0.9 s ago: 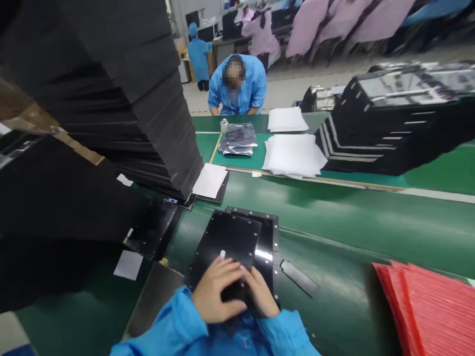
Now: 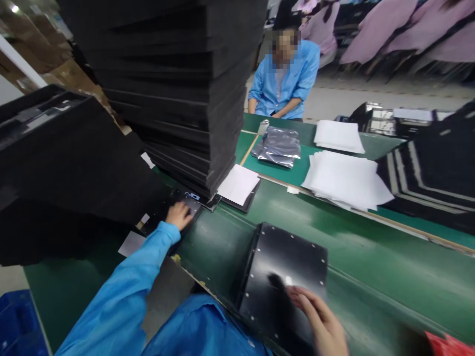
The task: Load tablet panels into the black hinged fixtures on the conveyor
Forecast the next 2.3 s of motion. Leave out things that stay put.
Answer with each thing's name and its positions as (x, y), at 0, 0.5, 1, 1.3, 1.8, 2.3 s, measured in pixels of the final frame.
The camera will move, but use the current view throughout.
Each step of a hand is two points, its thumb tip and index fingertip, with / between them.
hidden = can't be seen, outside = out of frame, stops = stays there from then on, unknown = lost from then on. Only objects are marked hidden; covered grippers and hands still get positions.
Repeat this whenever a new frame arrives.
flat black plate with screws: (169, 220) (182, 234) (269, 279) (282, 285) (269, 281) (236, 258)
small flat black scraper: (352, 331) (352, 331) (352, 331) (352, 331) (329, 313) (351, 324)
left hand: (190, 222)/(188, 213) (164, 227)/(160, 224) (234, 239)/(237, 240) (280, 280)/(280, 266) (318, 338)/(306, 284) (270, 298)/(263, 246)
right hand: (294, 292)/(285, 287) (186, 236)/(191, 236) (299, 310)/(300, 302) (334, 321)/(345, 309) (329, 316)/(323, 303) (319, 309)/(309, 285)

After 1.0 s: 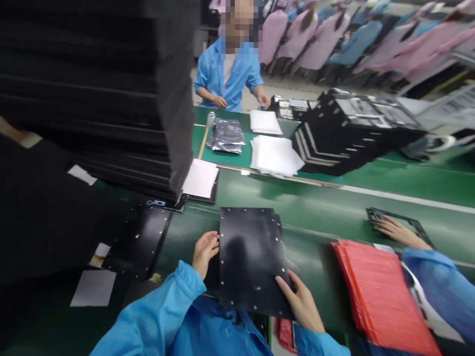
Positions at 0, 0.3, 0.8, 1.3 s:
flat black plate with screws: (251, 259) (260, 259) (249, 259) (220, 253)
small flat black scraper: (310, 271) (310, 271) (294, 265) (306, 264)
left hand: (215, 237)/(217, 235) (261, 257)/(257, 245) (292, 288)/(276, 249) (259, 280)/(242, 234)
right hand: (279, 276)/(276, 266) (297, 268)/(300, 255) (294, 266)/(288, 258) (287, 265)/(276, 248)

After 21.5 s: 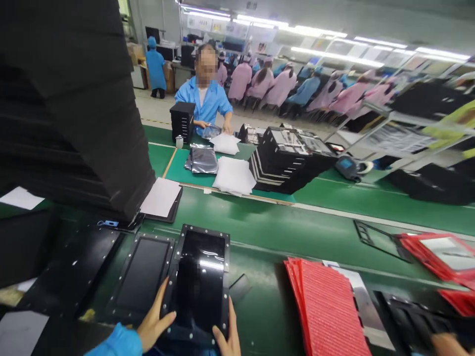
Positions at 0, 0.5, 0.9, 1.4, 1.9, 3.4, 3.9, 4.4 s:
black fixture cover with studs: (142, 275) (142, 275) (142, 275) (142, 275) (143, 281) (62, 279) stops
flat black plate with screws: (73, 269) (73, 269) (73, 269) (73, 269) (73, 269) (77, 272) (139, 300) (208, 301)
left hand: (170, 308)/(168, 278) (190, 234)/(188, 229) outside/(190, 340) (177, 352)/(189, 332) (134, 282)/(127, 269) (59, 274)/(44, 270) (109, 285)/(120, 274) (196, 301)/(198, 277)
right hand: (217, 318)/(227, 292) (223, 245)/(223, 240) (219, 243)/(219, 234) (204, 254)/(196, 242) (219, 334)/(226, 319) (87, 287)/(99, 282) (147, 300)/(159, 289) (246, 305)/(245, 282)

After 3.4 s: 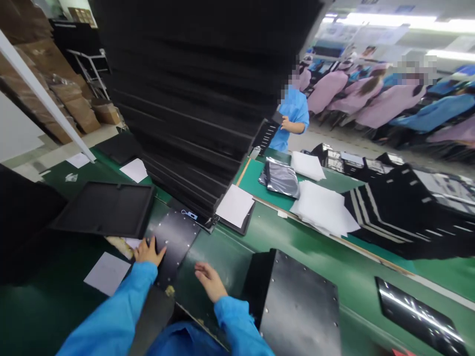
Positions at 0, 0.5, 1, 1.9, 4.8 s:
flat black plate with screws: (168, 245) (228, 302) outside (331, 344) (170, 240)
small flat black scraper: (337, 351) (337, 351) (337, 351) (345, 345) hidden
left hand: (158, 242)/(147, 234) (206, 276)/(205, 266) (325, 354)/(317, 323) outside/(341, 332) (179, 253)/(179, 249)
right hand: (193, 271)/(194, 267) (249, 313)/(249, 303) outside/(349, 347) outside/(330, 338) (389, 337)/(369, 322)

